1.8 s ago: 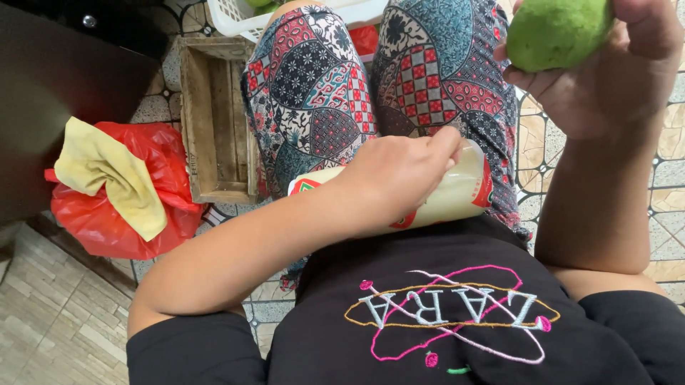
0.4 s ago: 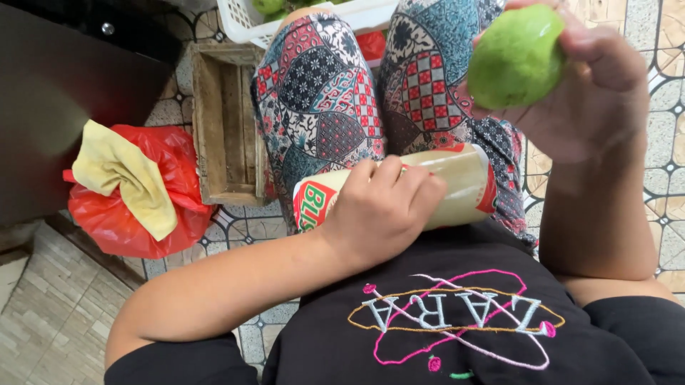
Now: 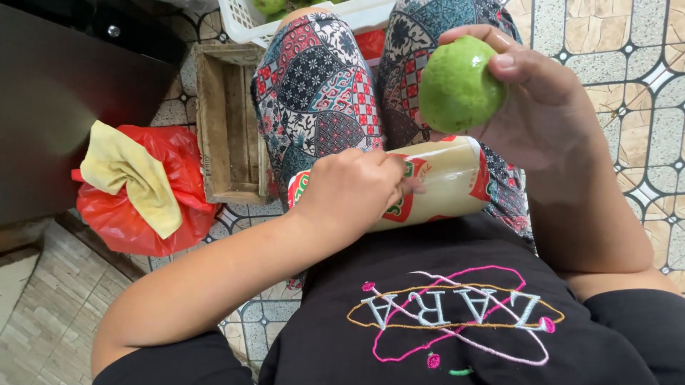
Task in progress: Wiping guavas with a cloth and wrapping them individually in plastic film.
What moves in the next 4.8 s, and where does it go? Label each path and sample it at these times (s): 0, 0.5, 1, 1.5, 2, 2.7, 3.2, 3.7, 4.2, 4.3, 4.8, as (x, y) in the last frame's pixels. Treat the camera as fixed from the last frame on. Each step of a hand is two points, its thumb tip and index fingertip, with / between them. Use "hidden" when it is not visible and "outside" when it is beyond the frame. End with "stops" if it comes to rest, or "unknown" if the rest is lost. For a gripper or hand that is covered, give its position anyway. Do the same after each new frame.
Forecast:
green guava: (462, 86) (395, 115) (382, 134) (379, 180) (380, 179) (380, 181) (377, 182) (369, 184) (379, 190) (390, 189) (392, 172)
Bliss plastic film roll: (390, 187) (375, 188) (376, 174) (381, 177) (380, 180) (382, 180) (382, 185) (382, 191) (383, 185) (383, 184) (388, 182)
left hand: (411, 182)/(389, 171) (400, 203)/(387, 192) (433, 183)/(428, 179) (396, 133)/(383, 137) (401, 141)/(390, 144) (400, 142)/(389, 145) (391, 135)/(386, 146) (388, 128)/(384, 143) (408, 234)/(376, 154) (419, 245)/(384, 156) (398, 201)/(382, 125)
right hand: (499, 68)/(447, 39) (418, 119)/(376, 74) (421, 157)/(360, 113) (418, 111)/(376, 105) (441, 121)/(442, 162) (443, 179)/(448, 174) (444, 139)/(436, 140) (367, 214)/(353, 167) (392, 220)/(366, 164) (384, 208)/(379, 152) (390, 214)/(385, 103)

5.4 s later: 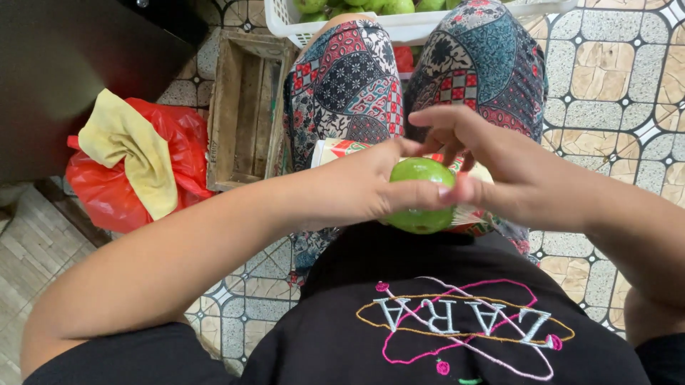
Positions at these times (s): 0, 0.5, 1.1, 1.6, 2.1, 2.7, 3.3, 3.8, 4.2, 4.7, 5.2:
green guava: (421, 195) (414, 208) (419, 221) (428, 193) (436, 164) (430, 152) (439, 126) (442, 117) (433, 104) (440, 113) (444, 102)
blue and black scissors: hidden hidden hidden hidden hidden hidden hidden hidden hidden (555, 151) (489, 161)
left hand: (443, 196)/(424, 164) (434, 179)/(440, 205) (440, 174)/(409, 128) (456, 252)/(448, 98) (439, 203)/(448, 118) (443, 208)/(446, 140) (474, 134)/(454, 111) (474, 158)/(461, 93) (463, 145)/(453, 77) (471, 156)/(457, 85) (474, 143)/(458, 65)
right hand: (450, 185)/(418, 121) (429, 230)/(386, 191) (396, 209)/(393, 216) (414, 242)/(413, 166) (461, 180)/(417, 122) (499, 173)/(504, 148) (645, 6)/outside unknown

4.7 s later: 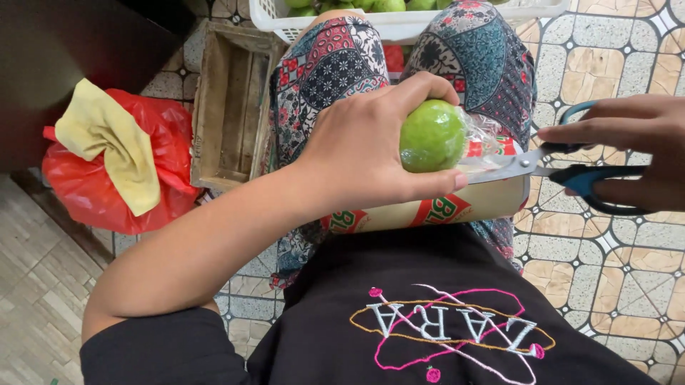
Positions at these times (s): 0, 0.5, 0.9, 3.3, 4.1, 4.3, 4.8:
green guava: (430, 136) (434, 126) (443, 75) (394, 52) (360, 19) (364, 20) (369, 43)
blue and black scissors: (541, 163) (477, 174) (377, 182) hidden outside stops
left hand: (460, 179)/(447, 109) (463, 168)/(448, 91) (482, 128)/(463, 39) (392, 28)/(414, 22) (391, 27)/outside (396, 35)/outside (382, 81)/outside
right hand: (587, 193)/(545, 136) (533, 193)/(494, 153) (430, 192)/(409, 162) outside outside outside outside

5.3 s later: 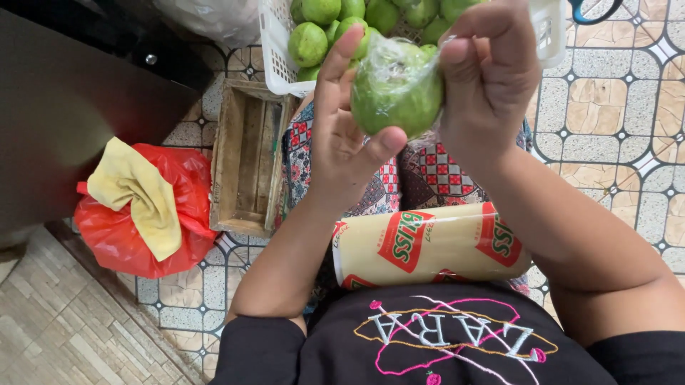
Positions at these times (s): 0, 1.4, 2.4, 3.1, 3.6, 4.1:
green guava: (396, 92) (386, 137) (420, 167) (417, 155) (423, 224) (426, 170)
left hand: (405, 141)/(351, 33) (399, 145)/(377, 89) (444, 196)/(425, 100) (437, 184)/(427, 83) (414, 238)/(467, 186) (421, 193)/(446, 67)
right hand: (449, 43)/(456, 42) (497, 90)/(459, 107) (526, 107)/(535, 79) (436, 171)/(436, 118) (467, 194)/(465, 217) (473, 148)/(459, 160)

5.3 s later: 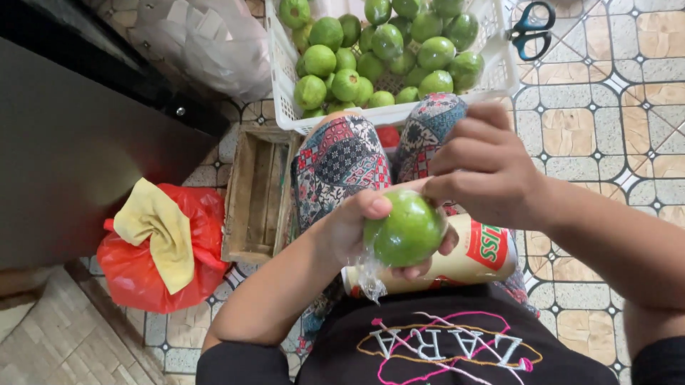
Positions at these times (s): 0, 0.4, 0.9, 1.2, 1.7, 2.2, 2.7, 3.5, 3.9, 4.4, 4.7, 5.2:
green guava: (404, 228) (390, 253) (403, 256) (396, 241) (396, 242) (398, 230) (398, 213) (385, 212) (385, 207) (362, 212) (345, 218) (333, 222)
left hand: (385, 210)/(448, 201) (369, 255)/(466, 198) (406, 289)/(437, 175) (399, 280)/(415, 152) (400, 279)/(417, 158) (410, 272)/(396, 161) (422, 246)/(395, 170) (399, 253)/(385, 202) (387, 243)/(372, 187) (348, 246)/(353, 186) (331, 252)/(334, 188) (321, 258)/(316, 196)
right hand: (419, 190)/(433, 191) (426, 232)/(422, 235) (430, 234)/(438, 218) (432, 227)/(415, 217) (423, 228)/(417, 219) (427, 209)/(417, 218) (456, 215)/(421, 191) (604, 108)/(604, 94) (502, 198)/(506, 188) (495, 282)/(496, 289) (523, 201)/(514, 200) (497, 190)/(492, 197)

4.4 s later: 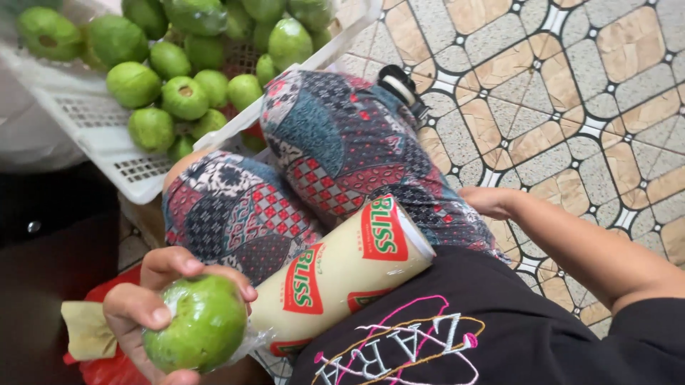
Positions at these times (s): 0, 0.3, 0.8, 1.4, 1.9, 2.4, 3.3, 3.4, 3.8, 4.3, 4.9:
green guava: (196, 324) (183, 338) (183, 338) (177, 340) (206, 329) (237, 338) (233, 365) (244, 357) (251, 365) outside (176, 261)
left hand: (197, 370)/(159, 315) (187, 382)/(139, 329) (189, 384)/(138, 335) (181, 384)/(137, 334) (249, 357)/(200, 322) (275, 360)/(233, 332) (271, 373)/(220, 359) (283, 362)/(214, 341) (292, 340)/(198, 365) (301, 378)/outside (118, 278)/(173, 233)
right hand: (451, 201)/(454, 206) (444, 106)/(437, 106) (418, 103)/(416, 113) (442, 109)/(441, 115) (428, 57)/(420, 64) (290, 335)/(297, 315) (268, 323)/(274, 299) (287, 311)/(280, 292) (307, 292)/(309, 283) (247, 303)/(250, 280) (224, 294)/(153, 257)

